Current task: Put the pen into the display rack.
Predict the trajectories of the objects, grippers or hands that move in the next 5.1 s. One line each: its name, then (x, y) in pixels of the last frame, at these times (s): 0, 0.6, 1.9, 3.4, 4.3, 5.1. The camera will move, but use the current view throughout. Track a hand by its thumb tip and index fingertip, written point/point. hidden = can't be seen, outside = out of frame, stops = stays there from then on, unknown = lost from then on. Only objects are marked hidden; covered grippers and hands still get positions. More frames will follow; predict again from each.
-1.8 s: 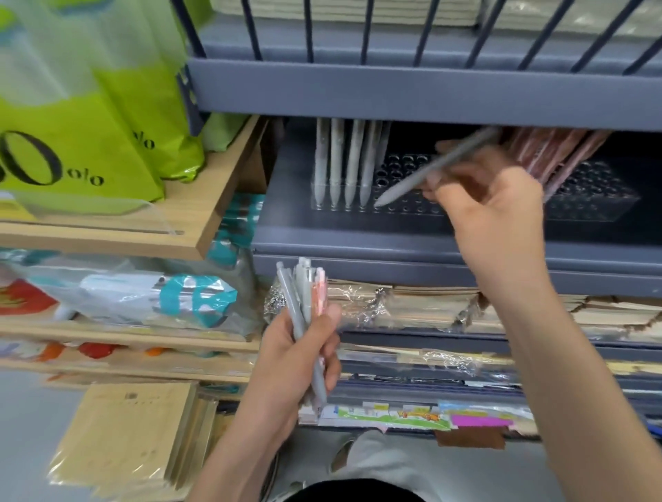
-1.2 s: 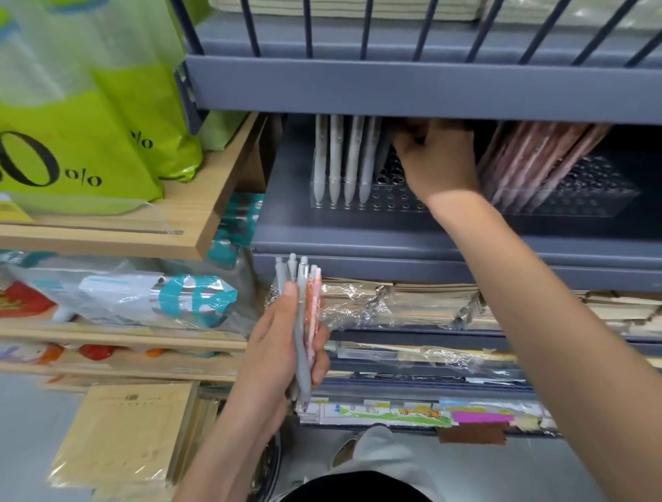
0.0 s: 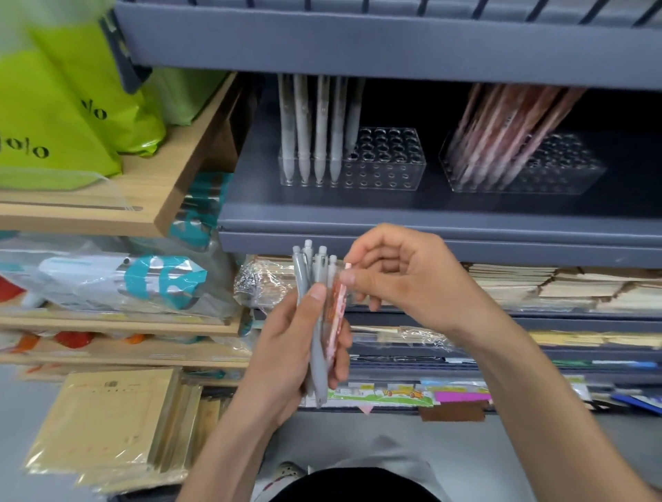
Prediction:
bunch of gray pens: (314, 316) (450, 312) (483, 319) (438, 304) (331, 301) (288, 302)
pink pen: (338, 313) (505, 273) (569, 118) hidden hidden hidden
gray pen: hidden hidden hidden (467, 296) (378, 266) (421, 126)
left hand: (320, 286)/(338, 309) (474, 293)/(469, 308) (489, 306)/(499, 304) (461, 291)/(446, 287) (343, 296)/(355, 292) (305, 292)/(302, 289)
right hand: (342, 280)/(349, 268) (512, 253)/(512, 250) (595, 95)/(599, 98) (519, 214)/(519, 222) (393, 223)/(401, 218) (426, 127)/(428, 123)

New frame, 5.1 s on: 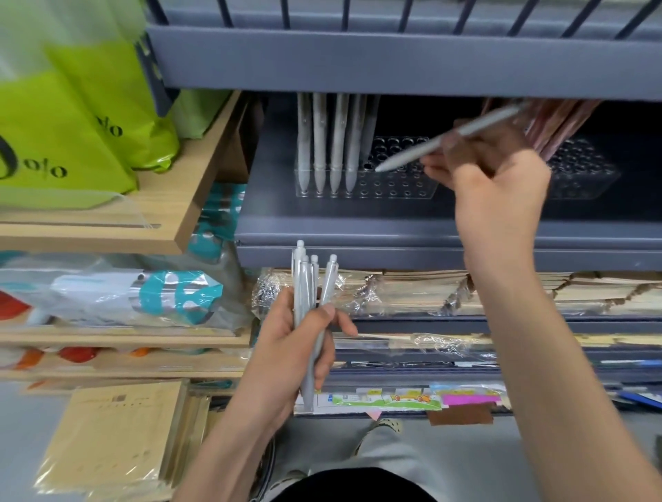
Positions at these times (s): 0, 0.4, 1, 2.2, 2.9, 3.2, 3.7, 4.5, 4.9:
bunch of gray pens: (309, 316) (292, 321) (297, 318) (300, 318) (297, 312) (292, 316) (278, 326) (282, 330) (285, 330)
gray pen: (447, 139) (388, 127) (371, 132) (374, 130) (374, 130) (374, 130) hidden hidden hidden
gray pen: hidden hidden (318, 303) (345, 278) (420, 161) (411, 130) (379, 137) (373, 141) (372, 141)
left hand: (326, 305)/(323, 302) (308, 308)/(313, 308) (316, 302)/(324, 308) (322, 305)/(332, 303) (317, 298)/(323, 302) (313, 303)/(317, 308) (299, 312)/(304, 316) (305, 318)/(313, 313) (304, 327)/(317, 330)
right hand: (448, 138)/(450, 134) (397, 111)/(398, 119) (371, 120)/(380, 117) (364, 231)/(368, 220) (410, 170)/(415, 157) (410, 131)/(417, 122) (382, 127)/(392, 124) (372, 140)/(375, 135) (397, 164)/(391, 165)

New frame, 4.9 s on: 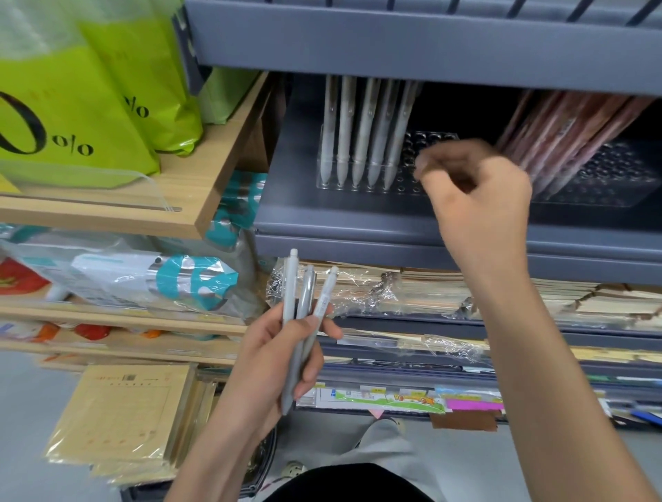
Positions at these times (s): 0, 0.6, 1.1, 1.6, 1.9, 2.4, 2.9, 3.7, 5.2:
bunch of gray pens: (299, 323) (341, 311) (373, 292) (342, 302) (338, 301) (325, 292) hidden hidden hidden
gray pen: (320, 308) (384, 295) (443, 218) (464, 110) (415, 117) (418, 116) (418, 116) (418, 116) hidden
gray pen: hidden hidden hidden (359, 303) (352, 306) (342, 297) (373, 289) (482, 118) (424, 122)
gray pen: hidden hidden hidden hidden hidden hidden (337, 272) (350, 287) (371, 261)
left hand: (318, 320)/(331, 325) (353, 303)/(369, 296) (385, 285)/(401, 275) (353, 305)/(359, 311) (344, 302)/(354, 297) (329, 296)/(335, 308) (347, 290)/(363, 296) (335, 294)/(363, 309) (357, 303)/(354, 280)
right hand: (426, 159)/(420, 160) (398, 259)/(395, 247) (440, 223)/(443, 213) (472, 112)/(473, 106) (436, 97)/(436, 86) (443, 102)/(444, 116) (390, 254)/(390, 249) (487, 123)/(497, 118) (383, 247)/(386, 232)

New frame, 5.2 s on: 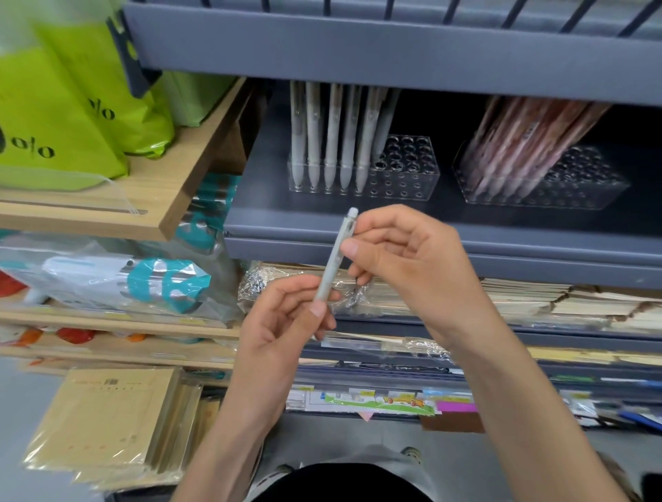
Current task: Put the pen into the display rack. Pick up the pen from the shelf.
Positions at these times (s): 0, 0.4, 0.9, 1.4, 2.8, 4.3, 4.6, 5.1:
gray pen: (333, 264) (350, 242) (438, 159) (401, 129) (394, 131) hidden hidden hidden
left hand: (320, 305)/(320, 282) (318, 292)/(329, 279) (315, 246)/(312, 223) (318, 242)/(306, 213) (295, 252)/(317, 246) outside outside outside
right hand: (345, 250)/(349, 235) (359, 236)/(368, 221) (428, 164)/(431, 156) (414, 108)/(413, 113) (498, 214)/(485, 208) outside outside outside

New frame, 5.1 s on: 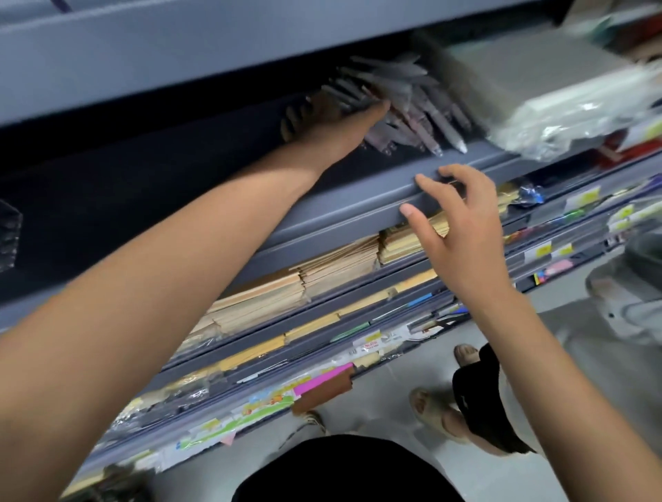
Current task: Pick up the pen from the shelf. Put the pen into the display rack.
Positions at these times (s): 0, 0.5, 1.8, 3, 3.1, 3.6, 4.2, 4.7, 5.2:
bunch of pink pens: (367, 112) (377, 113) (317, 136) (304, 127) (299, 129) (326, 167) (255, 446) outside outside
pink pen: hidden hidden (410, 116) (435, 107) (433, 105) (473, 117) (357, 269) outside outside
left hand: (388, 99)/(333, 101) (394, 95)/(333, 116) (358, 131)/(304, 123) (319, 113)/(310, 117) (308, 122)/(304, 134) (334, 166)/(338, 169) (301, 432)/(276, 405) outside outside
right hand: (412, 203)/(427, 180) (434, 179)/(438, 173) (418, 136)/(424, 119) (463, 120)/(448, 127) (461, 122)/(443, 124) (486, 141)/(464, 143) (368, 280)/(348, 303) outside outside

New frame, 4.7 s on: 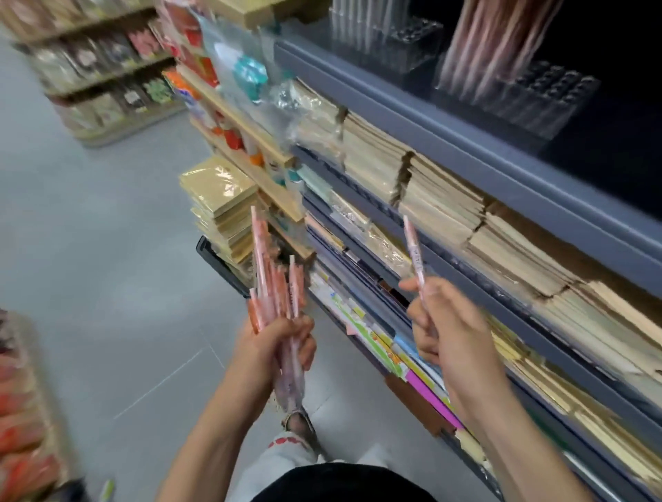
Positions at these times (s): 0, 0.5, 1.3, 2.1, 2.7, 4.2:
bunch of pink pens: (279, 321) (203, 185) (343, 122) (367, 118) (365, 113) (344, 160)
pink pen: (418, 267) (304, 163) (442, 79) (556, 35) (540, 43) (477, 11)
pink pen: hidden hidden (361, 85) (393, 76) (393, 72) (429, 76)
left hand: (306, 329)/(303, 311) (225, 199)/(223, 191) (347, 133)/(357, 136) (369, 132)/(382, 137) (367, 129)/(374, 133) (341, 166)/(361, 174)
right hand: (426, 287)/(400, 287) (303, 180)/(294, 177) (438, 93)/(433, 86) (550, 35)/(556, 35) (558, 22)/(551, 29) (466, 56)/(453, 58)

